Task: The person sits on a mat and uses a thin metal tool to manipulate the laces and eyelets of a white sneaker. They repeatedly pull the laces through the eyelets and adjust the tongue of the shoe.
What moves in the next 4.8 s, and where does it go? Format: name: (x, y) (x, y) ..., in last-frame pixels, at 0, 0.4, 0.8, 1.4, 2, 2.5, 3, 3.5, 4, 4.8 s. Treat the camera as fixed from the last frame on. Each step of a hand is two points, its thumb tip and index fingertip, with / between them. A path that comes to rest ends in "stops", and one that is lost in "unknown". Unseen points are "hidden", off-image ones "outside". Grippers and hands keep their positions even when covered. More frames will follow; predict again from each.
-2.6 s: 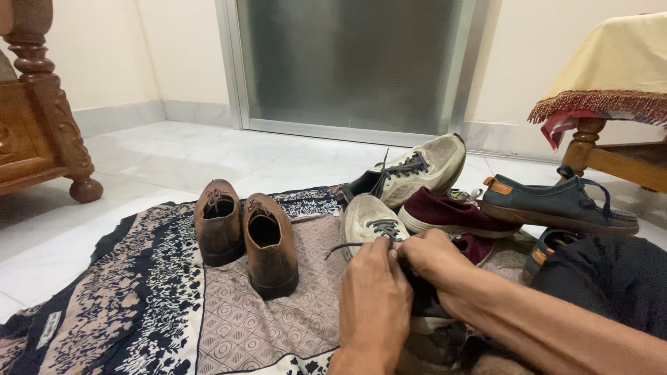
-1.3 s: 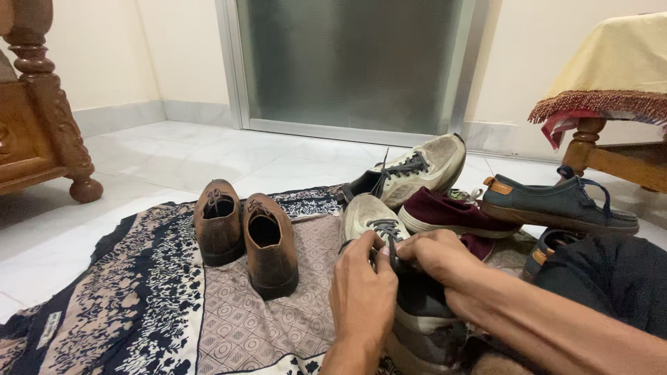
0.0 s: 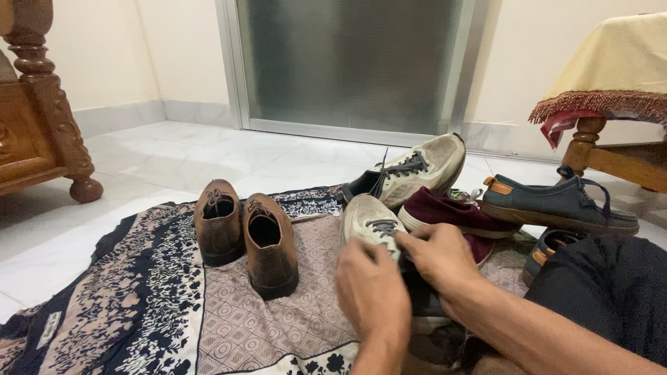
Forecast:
gray shoelace: (385, 231) (379, 244) (382, 246) (393, 238) (386, 250) (393, 238) (395, 240) (389, 251) (395, 239) (388, 251)
left hand: (372, 246)/(371, 255) (347, 243)/(346, 257) (335, 263)/(314, 260) (392, 252)/(380, 246) (331, 249)/(346, 267) (393, 246)/(380, 256) (388, 250)/(369, 270) (377, 275)/(351, 282) (399, 248)/(384, 243) (375, 270)/(359, 287)
right hand: (399, 237)/(403, 250) (402, 240)/(408, 251) (405, 249)/(424, 250) (402, 280)/(413, 267) (396, 275)/(408, 282) (395, 270)/(408, 279) (403, 278)/(410, 278) (405, 275)/(413, 278) (405, 274)/(412, 276) (400, 273)/(409, 281)

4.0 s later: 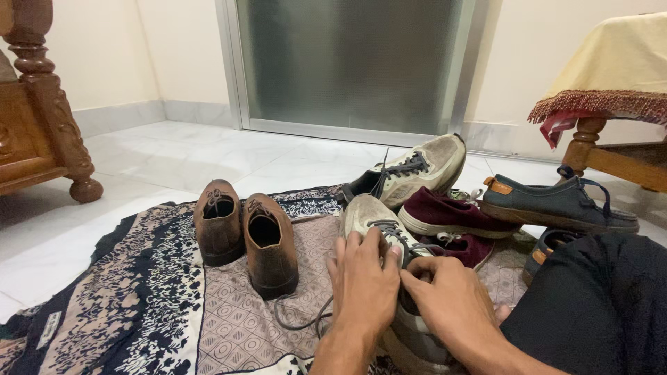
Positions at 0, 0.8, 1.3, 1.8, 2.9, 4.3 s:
gray shoelace: (393, 239) (386, 250) (384, 255) (384, 255) (388, 248) (386, 239)
left hand: (397, 248)/(382, 242) (373, 269)/(358, 286) (361, 294)/(335, 294) (353, 294)/(335, 298) (371, 266)/(359, 275) (345, 206)/(331, 229)
right hand: (403, 273)/(410, 275) (398, 273)/(407, 280) (399, 274)/(406, 281) (399, 271)/(407, 277) (439, 255)/(444, 249) (442, 249)/(443, 246)

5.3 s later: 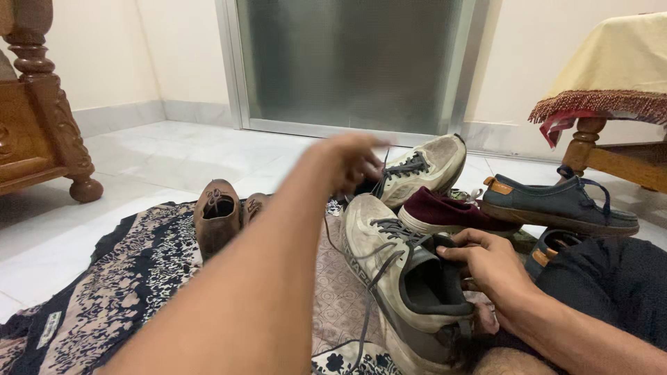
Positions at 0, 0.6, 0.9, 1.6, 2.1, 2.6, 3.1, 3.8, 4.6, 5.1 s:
gray shoelace: (390, 243) (392, 241) (393, 242) (406, 241) (389, 234) (371, 226) (364, 262) (372, 260) (369, 272) (371, 275)
left hand: (377, 132)/(375, 162) (382, 181)/(387, 191) (377, 203)/(382, 206) (405, 231)/(404, 228) (412, 225)/(417, 222) (427, 237)/(419, 231) (437, 240)/(430, 239) (443, 244)/(443, 238) (438, 246)/(434, 243) (454, 242)/(439, 239)
right hand: (442, 250)/(444, 248) (431, 246)/(442, 242) (441, 242)/(444, 247) (448, 243)/(446, 249) (449, 244)/(450, 249) (450, 246)/(447, 247) (453, 243)/(447, 247) (460, 251)/(440, 244) (455, 245)/(445, 243) (451, 247)/(444, 243)

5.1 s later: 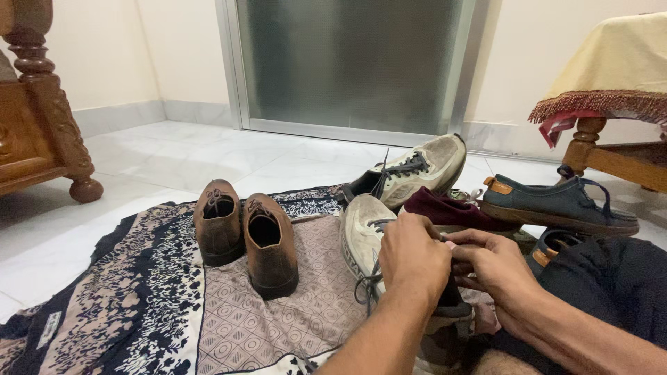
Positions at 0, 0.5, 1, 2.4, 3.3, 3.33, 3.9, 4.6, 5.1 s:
gray shoelace: (369, 276) (367, 278) (367, 279) (443, 238) (448, 241) (448, 241) (405, 247) (398, 246) (396, 245)
left hand: (452, 243)/(437, 240) (425, 239)/(426, 235) (433, 239)/(421, 235) (428, 241)/(425, 237) (411, 228)/(424, 232) (411, 226)/(422, 229) (362, 257)/(368, 245) (388, 274)/(353, 267) (373, 277)/(357, 294)
right hand: (449, 248)/(442, 244) (448, 243)/(443, 242) (450, 245)/(447, 241) (448, 250)/(439, 244) (471, 244)/(458, 250) (472, 244)/(458, 250) (508, 236)/(488, 226) (441, 230)/(442, 244) (464, 253)/(473, 257)

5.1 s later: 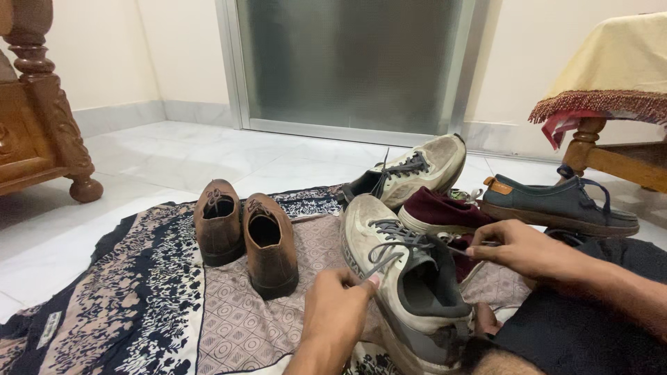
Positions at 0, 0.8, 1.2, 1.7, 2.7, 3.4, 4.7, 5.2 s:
left hand: (376, 278)/(361, 296) (409, 252)/(380, 264) (403, 247)/(401, 266) (380, 257)/(373, 271) (358, 219)/(341, 240) (249, 134)/(249, 155) (391, 260)/(366, 257) (411, 262)/(390, 261)
right hand: (466, 254)/(475, 258) (451, 241)/(442, 241) (448, 244)/(449, 258) (480, 245)/(492, 260) (521, 205)/(544, 228) (626, 121)/(601, 142) (430, 249)/(432, 250) (419, 262)/(430, 259)

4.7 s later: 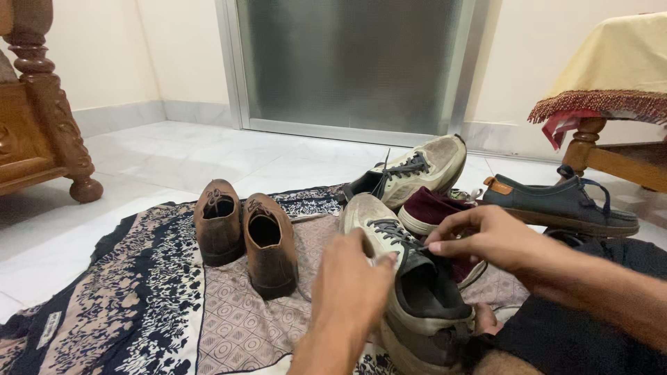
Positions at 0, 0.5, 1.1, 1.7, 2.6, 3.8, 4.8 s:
gray shoelace: (398, 237) (398, 239) (394, 240) (394, 240) (390, 241) (391, 239) (387, 248)
left hand: (391, 260)/(366, 256) (411, 261)/(390, 260) (389, 259)/(383, 266) (383, 261)/(385, 269) (393, 262)/(388, 263) (388, 258)/(388, 256) (358, 262)/(365, 271)
right hand: (430, 248)/(432, 249) (419, 261)/(431, 258) (409, 260)/(417, 258) (402, 263)/(413, 263) (404, 263)/(409, 256) (401, 263)/(406, 264) (396, 267)/(406, 258)

